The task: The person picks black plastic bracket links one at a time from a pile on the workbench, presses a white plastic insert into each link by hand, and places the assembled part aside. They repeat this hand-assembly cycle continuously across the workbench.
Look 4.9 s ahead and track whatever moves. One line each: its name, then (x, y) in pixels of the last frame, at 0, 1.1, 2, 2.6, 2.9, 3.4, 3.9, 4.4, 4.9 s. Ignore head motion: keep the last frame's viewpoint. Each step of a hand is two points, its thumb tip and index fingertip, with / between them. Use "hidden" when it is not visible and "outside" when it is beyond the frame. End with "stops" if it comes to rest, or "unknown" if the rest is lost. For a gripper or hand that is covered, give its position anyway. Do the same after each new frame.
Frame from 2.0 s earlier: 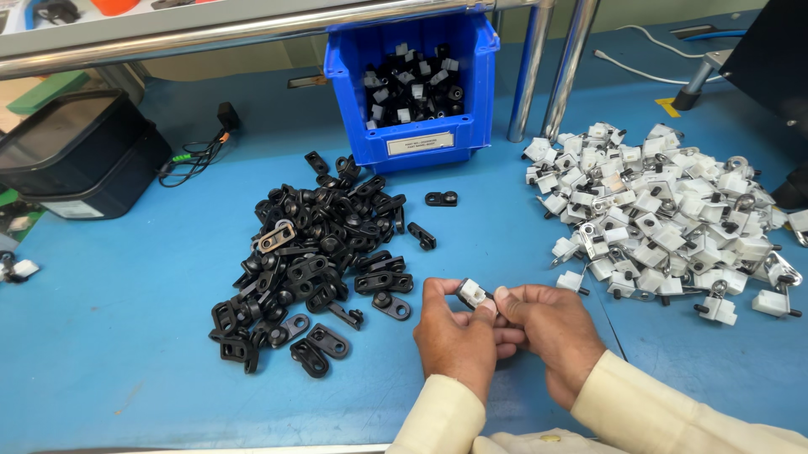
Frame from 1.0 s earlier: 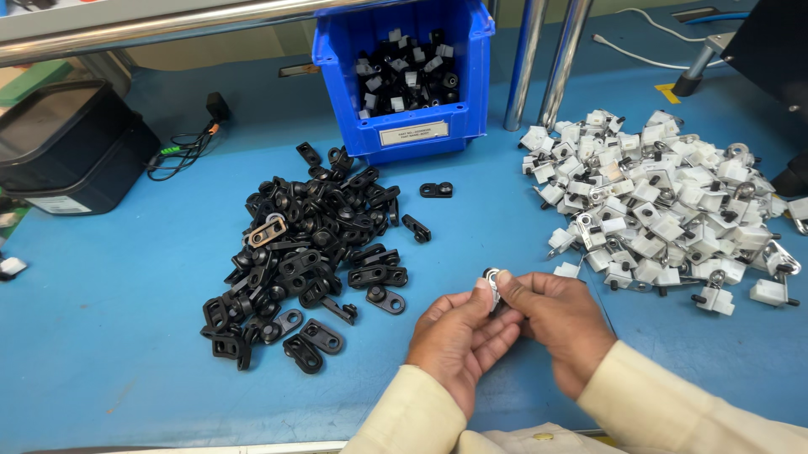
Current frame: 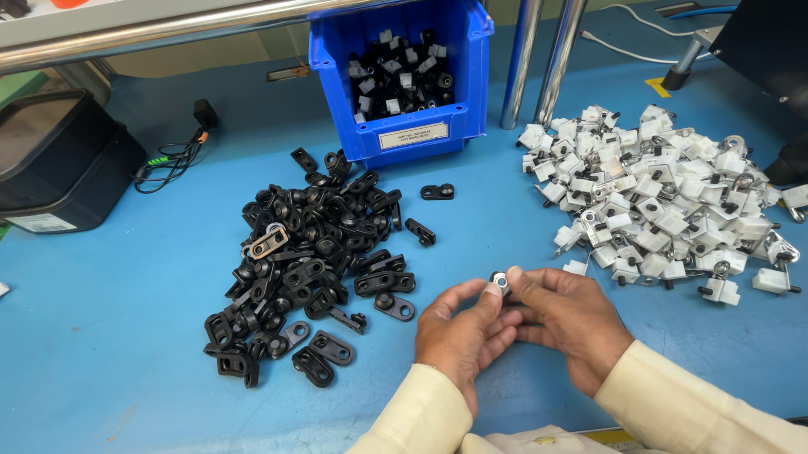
black plastic bracket link: (496, 281) (487, 304) (489, 289) (491, 285) (487, 280) (493, 287) (499, 289) (499, 287) (500, 295)
white plastic insert with metal tab: (500, 284) (494, 306) (496, 292) (498, 288) (490, 283) (496, 289) (502, 294) stops
left hand: (493, 287)/(493, 293) (509, 309)/(488, 303) (503, 293)/(491, 295) (503, 289)/(496, 294) (495, 287)/(488, 290) (500, 289)/(490, 297) (513, 297)/(494, 296) (503, 294)/(491, 295) (510, 313)/(488, 282)
right hand: (517, 276)/(508, 294) (503, 282)/(504, 296) (507, 271)/(508, 288) (503, 274)/(503, 296) (514, 287)/(499, 294) (510, 286)/(504, 284) (508, 285)/(510, 302) (523, 297)/(514, 284) (519, 294)/(506, 273)

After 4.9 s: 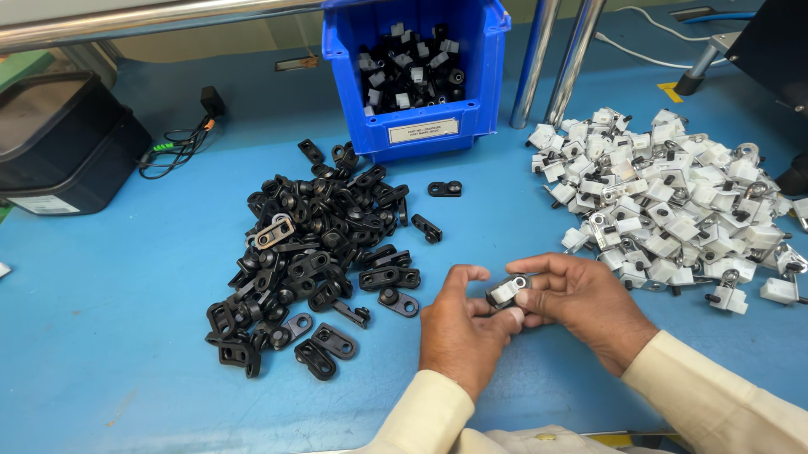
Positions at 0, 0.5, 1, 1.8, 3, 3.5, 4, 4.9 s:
black plastic bracket link: (502, 295) (485, 299) hidden hidden hidden hidden hidden hidden
white plastic insert with metal tab: (506, 290) (484, 295) hidden hidden hidden hidden hidden hidden
black plastic bracket link: (427, 227) (427, 227) (427, 227) (488, 326) (482, 325) (480, 332) (500, 334) (491, 323)
white plastic insert with metal tab: (583, 270) (583, 270) (583, 270) hidden (539, 291) (551, 300) (536, 305) (508, 310)
left hand: (512, 314)/(491, 282) (483, 310)/(470, 302) (451, 339)/(449, 333) (489, 335)/(483, 322) (475, 312)/(459, 315) (476, 315)/(458, 322) (501, 318)/(479, 309) (490, 317)/(479, 317)
right hand: (522, 296)/(509, 274) (500, 296)/(490, 287) (467, 160)/(464, 143) (526, 288)/(522, 268) (528, 298)/(526, 268) (551, 309)/(559, 286) (536, 316)/(545, 288) (511, 324)/(518, 294)

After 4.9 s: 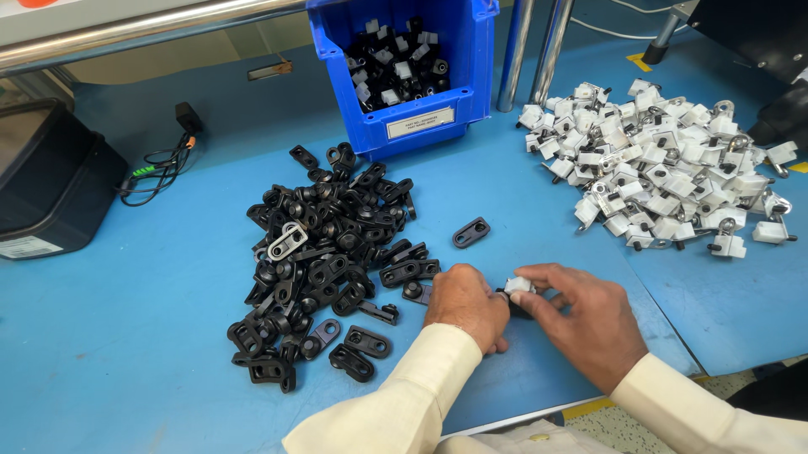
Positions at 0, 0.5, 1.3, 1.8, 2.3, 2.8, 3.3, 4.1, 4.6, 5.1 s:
black plastic bracket link: (504, 303) (496, 309) (492, 301) (498, 309) (496, 313) (494, 306) (494, 305) (489, 296) (479, 296) (489, 292)
white plastic insert with metal tab: (519, 288) (509, 302) (502, 291) (502, 284) (498, 287) (502, 287) (503, 292) (494, 297) (483, 292) (492, 292)
left hand: (499, 297)/(487, 299) (485, 295)/(492, 308) (523, 311)/(487, 329) (510, 303)/(491, 325) (485, 290)/(483, 295) (500, 309)/(477, 288) (508, 319)/(487, 287) (501, 311)/(485, 284) (491, 306)/(472, 279) (499, 302)/(480, 277)
right hand: (520, 301)/(522, 271) (513, 316)/(503, 288) (510, 301)/(498, 280) (503, 293)/(494, 273) (497, 298)/(496, 279) (497, 292)/(488, 279) (496, 287)/(507, 290) (506, 283)/(509, 302) (513, 289)/(505, 301) (510, 281)/(503, 300)

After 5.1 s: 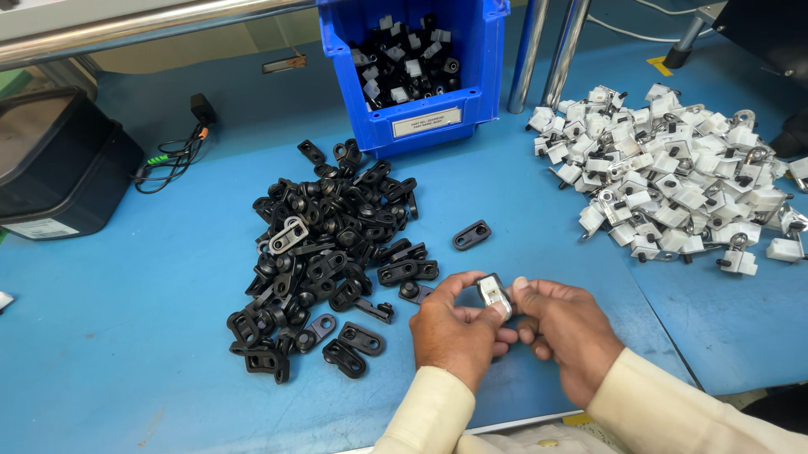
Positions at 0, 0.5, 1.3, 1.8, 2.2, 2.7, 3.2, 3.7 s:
black plastic bracket link: (494, 294) (492, 290) (498, 299) (499, 314) (488, 303) (486, 305) (499, 305) (488, 298)
left hand: (501, 305)/(483, 279) (501, 301)/(484, 274) (519, 313)/(493, 323) (493, 305)/(500, 322) (516, 318)/(491, 322) (502, 314)/(483, 286) (509, 313)/(496, 282) (504, 303)/(486, 282)
right hand: (514, 286)/(506, 304) (513, 282)/(510, 306) (509, 290)/(507, 285) (501, 288)/(504, 293) (495, 289)/(493, 282) (510, 287)/(496, 285) (507, 291)/(516, 312) (521, 304)/(508, 293)

